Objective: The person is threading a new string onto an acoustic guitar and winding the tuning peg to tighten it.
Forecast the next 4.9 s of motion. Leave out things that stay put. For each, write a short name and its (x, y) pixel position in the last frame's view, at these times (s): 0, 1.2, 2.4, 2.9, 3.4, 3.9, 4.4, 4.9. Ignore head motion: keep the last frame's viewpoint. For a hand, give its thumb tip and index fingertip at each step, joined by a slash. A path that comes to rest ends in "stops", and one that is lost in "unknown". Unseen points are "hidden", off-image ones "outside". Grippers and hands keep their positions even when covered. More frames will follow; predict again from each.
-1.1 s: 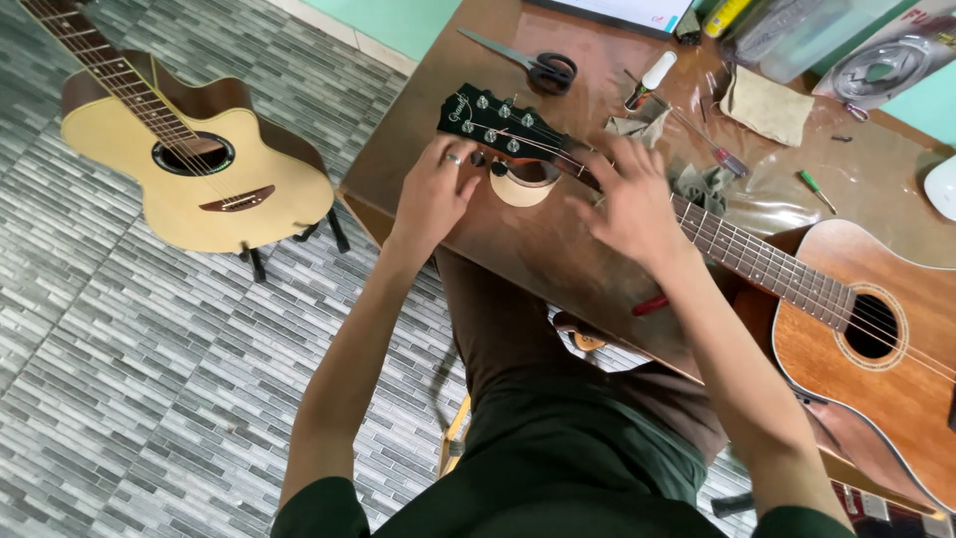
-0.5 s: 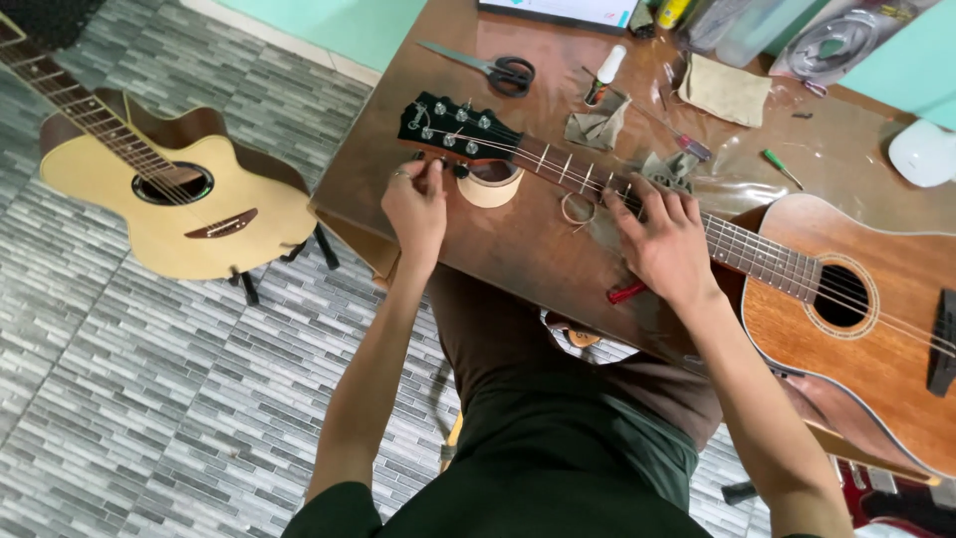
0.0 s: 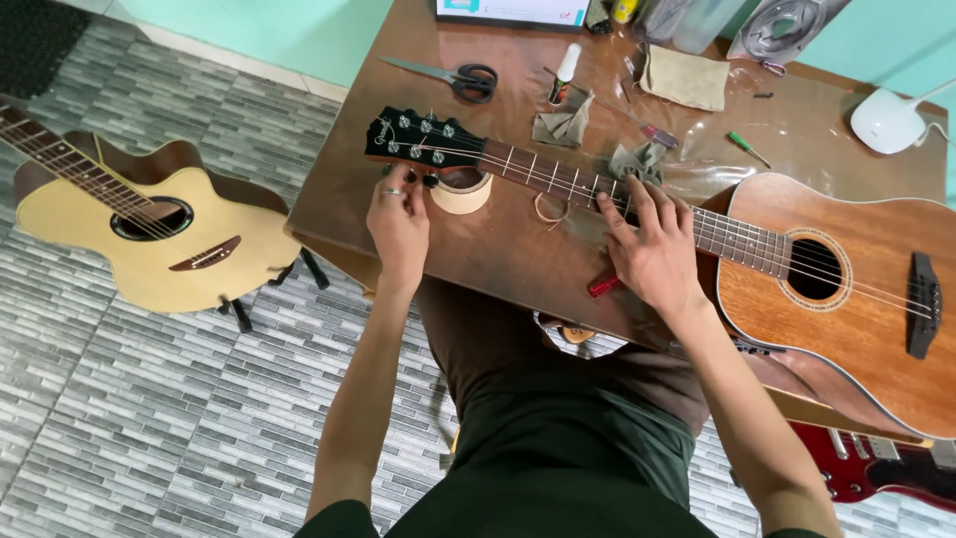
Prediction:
left hand: (415, 180)/(402, 166) (411, 179)/(412, 185) (407, 182)/(409, 187) (411, 185)/(405, 171) (407, 178)/(421, 189) (408, 186)/(407, 186) (406, 177)/(407, 176) (392, 150)/(396, 152)
right hand: (612, 229)/(602, 194) (794, 303)/(834, 275) (793, 305)/(843, 277) (795, 303)/(831, 279) (796, 306)/(850, 275) (796, 304)/(839, 276) (794, 305)/(836, 278) (583, 189)/(584, 172)

